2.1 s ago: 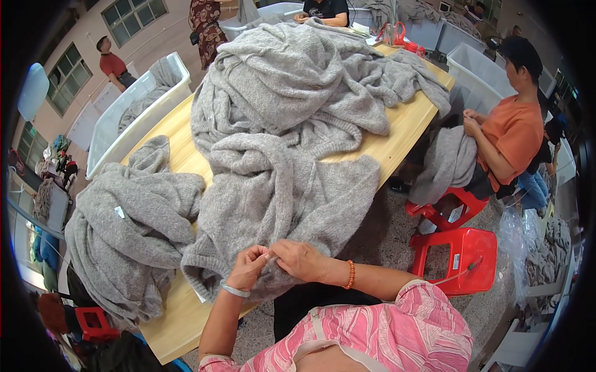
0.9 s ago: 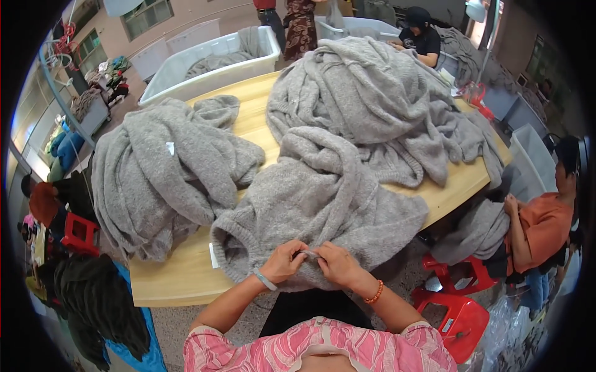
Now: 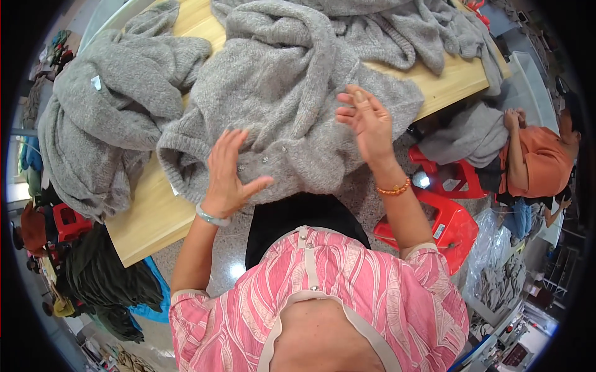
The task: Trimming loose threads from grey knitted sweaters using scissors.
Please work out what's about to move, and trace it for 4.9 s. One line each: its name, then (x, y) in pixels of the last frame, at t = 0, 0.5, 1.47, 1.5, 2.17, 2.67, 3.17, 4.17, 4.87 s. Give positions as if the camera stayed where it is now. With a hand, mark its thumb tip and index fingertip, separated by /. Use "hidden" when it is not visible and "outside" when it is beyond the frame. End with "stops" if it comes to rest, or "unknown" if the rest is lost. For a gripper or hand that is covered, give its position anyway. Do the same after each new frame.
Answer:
red air blow gun with metal nozzle: (452, 246) (452, 246) (480, 226) (485, 224) (449, 162) (415, 64) (443, 34) outside (449, 10)
grey knitted sweater: (284, 107) (306, 93) (296, 93) (297, 96) (288, 123) (305, 105) outside outside outside
left hand: (269, 178)/(251, 136) (248, 159)/(239, 131) (235, 147)/(228, 124) (238, 152)/(234, 131) (256, 136)/(232, 81) (274, 147)/(271, 124) unknown
right hand: (358, 98)/(345, 94) (415, 197)/(422, 192) (446, 223)/(444, 222) (451, 222)/(448, 221) (432, 171)/(430, 173) (414, 90)/(411, 94) (436, 63)/(432, 65) (407, 27)/(413, 23) (443, 33)/(446, 35)

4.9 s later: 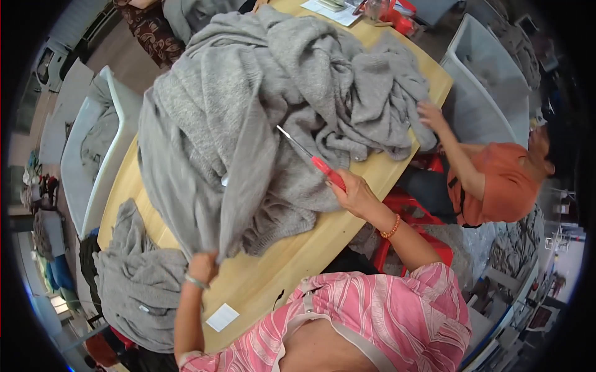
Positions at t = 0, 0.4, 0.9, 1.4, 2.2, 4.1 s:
red air blow gun with metal nozzle: (326, 170) (346, 159) (407, 129) (359, 122) (390, 181) (362, 232)
grey knitted sweater: (317, 65) (317, 65) (345, 70) (254, 83) (254, 161) (262, 158)
grey knitted sweater: (219, 149) (223, 151) (235, 119) (235, 119) hidden hidden
left hand: (218, 262)/(218, 254) (265, 261)/(254, 248) (321, 65)/(298, 44) (116, 69)/(121, 67) (314, 189)/(323, 175) (297, 188)/(288, 176)
right hand: (333, 183)/(338, 178) (348, 171)/(351, 166) (395, 146)/(409, 140) (357, 152)/(361, 133) (379, 197)/(380, 191) (365, 238)/(367, 228)

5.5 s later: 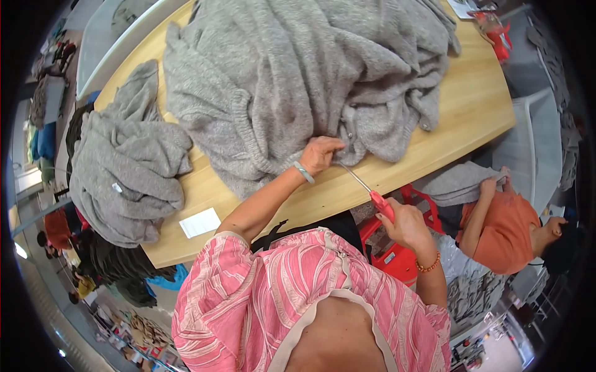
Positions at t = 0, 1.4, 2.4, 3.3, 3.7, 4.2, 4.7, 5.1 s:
red air blow gun with metal nozzle: (381, 204) (286, 136) (231, 113) (247, 151) (369, 120) (339, 144) hidden hidden
grey knitted sweater: (298, 84) (292, 68) (269, 64) (262, 84) (271, 78) (302, 70) (430, 90) (520, 105)
left hand: (330, 152)/(342, 144) (226, 108)/(228, 106) (194, 93)/(194, 93) (201, 117)/(206, 113) (229, 135)/(226, 132) (309, 167)/(314, 147) (435, 190)/(454, 169) (402, 76)/(406, 62)
right hand: (384, 213)/(390, 203) (292, 147)/(296, 136) (240, 122)/(244, 111) (258, 162)/(263, 152) (347, 133)/(359, 139) (334, 170)/(337, 156) (574, 141)/(571, 125) unknown

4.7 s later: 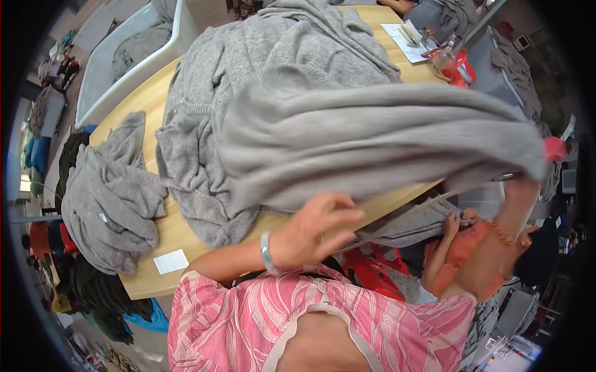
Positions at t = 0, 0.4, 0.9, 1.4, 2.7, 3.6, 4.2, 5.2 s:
red air blow gun with metal nozzle: (553, 149) (541, 113) (424, 147) (407, 193) (334, 135) (325, 163) (275, 192) (268, 199)
grey knitted sweater: (372, 139) (472, 130) (430, 130) stops
grey knitted sweater: hidden (329, 46) (329, 46) (333, 50) (210, 147) (203, 160) (207, 144) (210, 155)
left hand: (344, 232)/(359, 211) (327, 134)/(330, 121) (371, 62)/(382, 53) (323, 32)/(333, 31) (144, 155)/(139, 147) (117, 77)/(119, 75) (203, 173)/(209, 169) (240, 193)/(239, 190)
right hand: (525, 142)/(521, 128) (521, 107)/(518, 100) (412, 160)/(415, 151) (401, 200)/(399, 198) (314, 153)/(325, 149) (313, 174)/(318, 177) (283, 199)/(285, 190) (276, 208)/(275, 195)

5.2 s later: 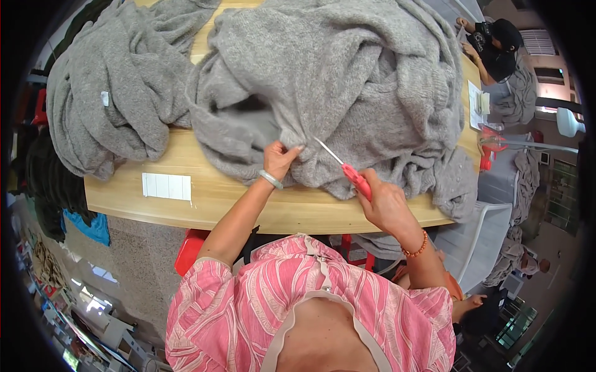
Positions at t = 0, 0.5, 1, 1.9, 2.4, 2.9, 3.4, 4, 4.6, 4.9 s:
red air blow gun with metal nozzle: (355, 179) (344, 179) (314, 161) (458, 141) (447, 169) (408, 155) (340, 188) (316, 170) (307, 206) (316, 205)
grey knitted sweater: (289, 88) (287, 78) (292, 59) (364, 86) (342, 78) (238, 87) (236, 92) (226, 89) (224, 95) (229, 93)
left hand: (301, 147)/(301, 143) (256, 92)/(260, 87) (247, 99)/(256, 95) (329, 161)/(346, 128) (315, 19)/(334, 21) (224, 130)/(215, 112) (265, 171)/(270, 161) (275, 149)/(279, 127) (278, 142)/(280, 120) (273, 160)/(280, 139)
right hand: (360, 193)/(364, 180) (350, 188)/(351, 174) (322, 179)/(329, 170) (451, 145)/(465, 139) (441, 174)/(451, 156) (406, 165)/(409, 140) (348, 196)/(341, 178) (323, 185)/(330, 177) (312, 219)/(318, 210) (320, 217)/(325, 207)

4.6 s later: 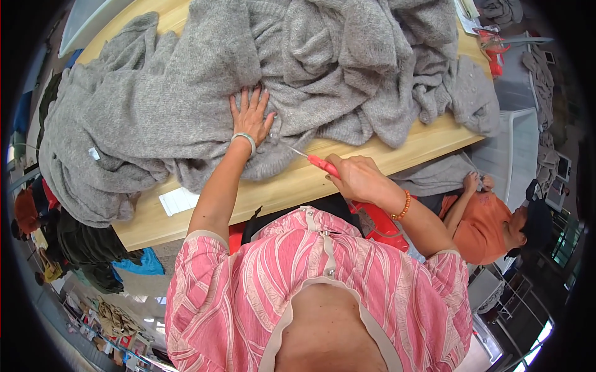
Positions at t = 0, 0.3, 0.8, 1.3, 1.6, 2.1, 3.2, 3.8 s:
red air blow gun with metal nozzle: (322, 165) (330, 161) (320, 149) (333, 156) (341, 159) hidden (473, 104) (442, 138)
grey knitted sweater: (200, 93) (204, 89) (199, 89) (198, 98) (202, 95) (241, 99) (477, 87) (482, 90)
left hand: (273, 113)/(266, 91) (275, 132)/(273, 109) (273, 126)/(275, 110) (266, 140)/(263, 114) (192, 144)/(161, 148) (281, 228)/(286, 216) (414, 17)/outside outside
right hand: (332, 177)/(335, 165) (339, 171)/(341, 160) (329, 159)/(334, 149) (339, 167)/(343, 154) (346, 167)/(350, 155) (289, 142)/(283, 127) (471, 103)/(469, 106) (439, 140)/(441, 136)

